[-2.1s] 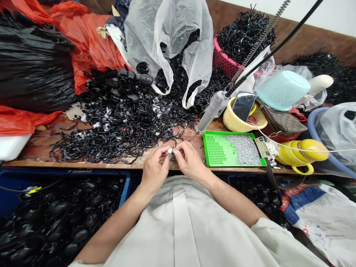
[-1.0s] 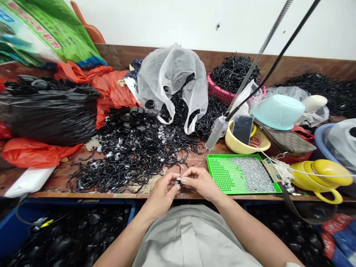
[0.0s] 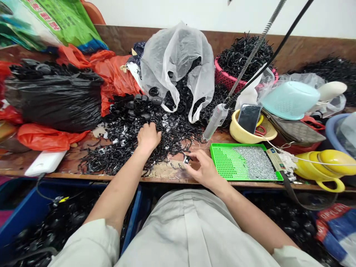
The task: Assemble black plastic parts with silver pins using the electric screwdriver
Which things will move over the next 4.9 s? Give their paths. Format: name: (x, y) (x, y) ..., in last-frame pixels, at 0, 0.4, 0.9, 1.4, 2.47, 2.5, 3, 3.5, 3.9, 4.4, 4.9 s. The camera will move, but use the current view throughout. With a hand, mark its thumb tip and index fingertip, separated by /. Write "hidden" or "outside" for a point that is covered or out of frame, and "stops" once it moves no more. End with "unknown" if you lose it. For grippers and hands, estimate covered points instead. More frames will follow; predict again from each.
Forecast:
small white and black gearbox: (187, 159) (183, 162) (181, 174) (169, 179) hidden hidden hidden hidden hidden hidden hidden
round black plastic shell: hidden (175, 154) (181, 179) (170, 186) (176, 186) (175, 184) (172, 173) (170, 171) (175, 177) (176, 182) (175, 184)
left hand: (160, 132)/(154, 126) (172, 152)/(172, 145) (179, 173)/(184, 169) (171, 183)/(169, 177) (178, 182)/(173, 176) (177, 181)/(172, 175) (173, 171)/(169, 164) (173, 170)/(169, 162) (177, 174)/(174, 169) (180, 185)/(177, 175) (178, 180)/(174, 175)
right hand: (187, 166)/(188, 158) (184, 168)/(188, 159) (181, 183)/(181, 172) (180, 163)/(178, 162) (184, 158)/(183, 157) (183, 159)/(183, 158) (176, 166)/(177, 165) (180, 154)/(185, 160) (176, 165)/(182, 171) (176, 172)/(181, 176) (175, 170)/(184, 176)

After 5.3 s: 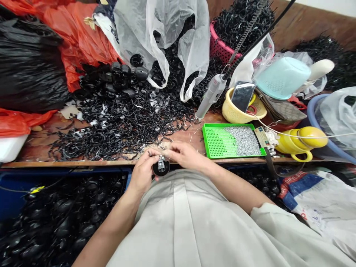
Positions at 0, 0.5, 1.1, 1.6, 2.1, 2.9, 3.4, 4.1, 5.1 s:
round black plastic shell: (161, 167) (164, 158) (161, 154) (160, 159) (158, 164) (142, 159) (152, 154) (167, 146) (168, 156)
small black plastic cover: hidden hidden hidden hidden hidden hidden (146, 101) (185, 143) (167, 152)
left hand: (159, 156)/(160, 158) (163, 152)/(165, 151) (155, 149)/(158, 147) (156, 150)/(156, 149) (155, 152)/(156, 153) (136, 149)/(139, 152) unknown
right hand: (166, 150)/(170, 155) (182, 127)/(179, 126) (168, 146)/(167, 146) (168, 149)/(167, 151) (161, 161)/(159, 162) (166, 110)/(162, 109) (149, 104)/(145, 100) (184, 150)/(188, 141) (173, 160)/(166, 144)

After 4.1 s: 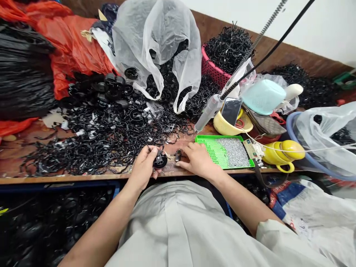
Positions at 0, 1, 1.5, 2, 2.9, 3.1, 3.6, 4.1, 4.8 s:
grey electric screwdriver: (209, 113) (209, 113) (209, 113) (209, 113) (203, 107) (238, 116) (251, 135) (250, 137) (238, 132)
round black plastic shell: (160, 159) (161, 171) (158, 177) (170, 186) (191, 167) (196, 163) (201, 160) stops
small black plastic cover: (179, 155) (160, 166) (158, 173) (168, 179) (187, 161) (192, 158) (198, 155) (197, 155) (195, 156)
left hand: (159, 149)/(160, 150) (167, 172)/(162, 159) (166, 180)/(163, 159) (172, 186)/(174, 177) (195, 165)/(186, 158) (201, 161)/(192, 156) (206, 158)/(197, 155) stops
right hand: (178, 163)/(181, 153) (165, 176)/(159, 158) (164, 181)/(163, 174) (174, 179)/(172, 178) (193, 125)/(198, 108) (221, 134)/(222, 123) (231, 142)/(231, 139) (231, 144)/(232, 138) (212, 144)/(211, 140)

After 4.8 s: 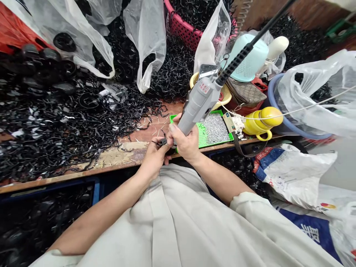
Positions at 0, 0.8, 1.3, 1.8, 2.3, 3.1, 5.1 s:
grey electric screwdriver: (196, 108) (215, 113) (242, 112) (208, 101) (231, 99) (225, 110) hidden
left hand: (173, 143)/(165, 142) (172, 138)/(170, 142) (171, 138)/(171, 142) (171, 141)/(169, 144) (172, 140)/(170, 142) (181, 149)/(171, 141) (120, 157)/(122, 154)
right hand: (169, 128)/(173, 122) (195, 125)/(199, 121) (206, 123)/(207, 112) (183, 117)/(182, 113) (202, 115)/(203, 108) (202, 121)/(209, 111) unknown

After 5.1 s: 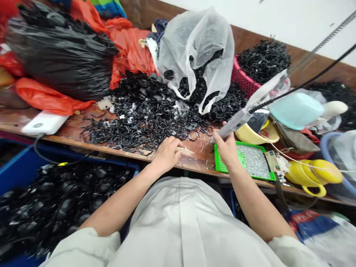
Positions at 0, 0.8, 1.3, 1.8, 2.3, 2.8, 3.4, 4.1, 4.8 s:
small white and black gearbox: hidden hidden hidden (196, 140) (199, 145) (193, 144) (185, 147) (191, 148) (192, 148)
left hand: (180, 151)/(182, 149) (196, 147)/(189, 150) (172, 132)/(174, 131) (182, 134)/(186, 128) (195, 147)/(198, 143) (193, 148)/(191, 139) (184, 152)/(182, 144) (188, 154)/(189, 146) (193, 155)/(191, 147)

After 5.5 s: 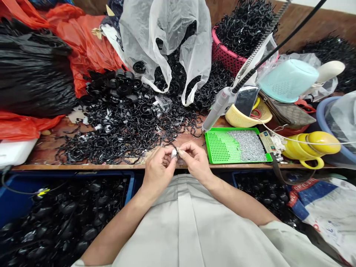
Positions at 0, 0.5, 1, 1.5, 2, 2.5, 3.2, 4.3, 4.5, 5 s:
small white and black gearbox: (175, 153) (175, 153) (175, 152) (172, 154) (171, 161) (170, 145) (191, 149) (150, 171) (146, 162) (161, 157)
round black plastic shell: hidden hidden hidden hidden hidden hidden hidden (154, 179) (151, 169) (163, 165)
left hand: (176, 159)/(175, 152) (177, 159)/(175, 153) (176, 158)/(173, 151) (175, 160)/(176, 153) (173, 167)/(177, 160) (174, 151)/(173, 145) (168, 128)/(171, 117) (155, 175)/(151, 171) (151, 166)/(147, 161) (166, 162)/(162, 156)
right hand: (179, 151)/(181, 153) (180, 152)/(181, 154) (180, 152)/(180, 152) (178, 156)/(177, 155) (175, 161)/(173, 161) (173, 154)/(170, 144) (189, 159)/(193, 148) (164, 162)/(163, 160) (163, 152)/(162, 151) (168, 164)/(162, 157)

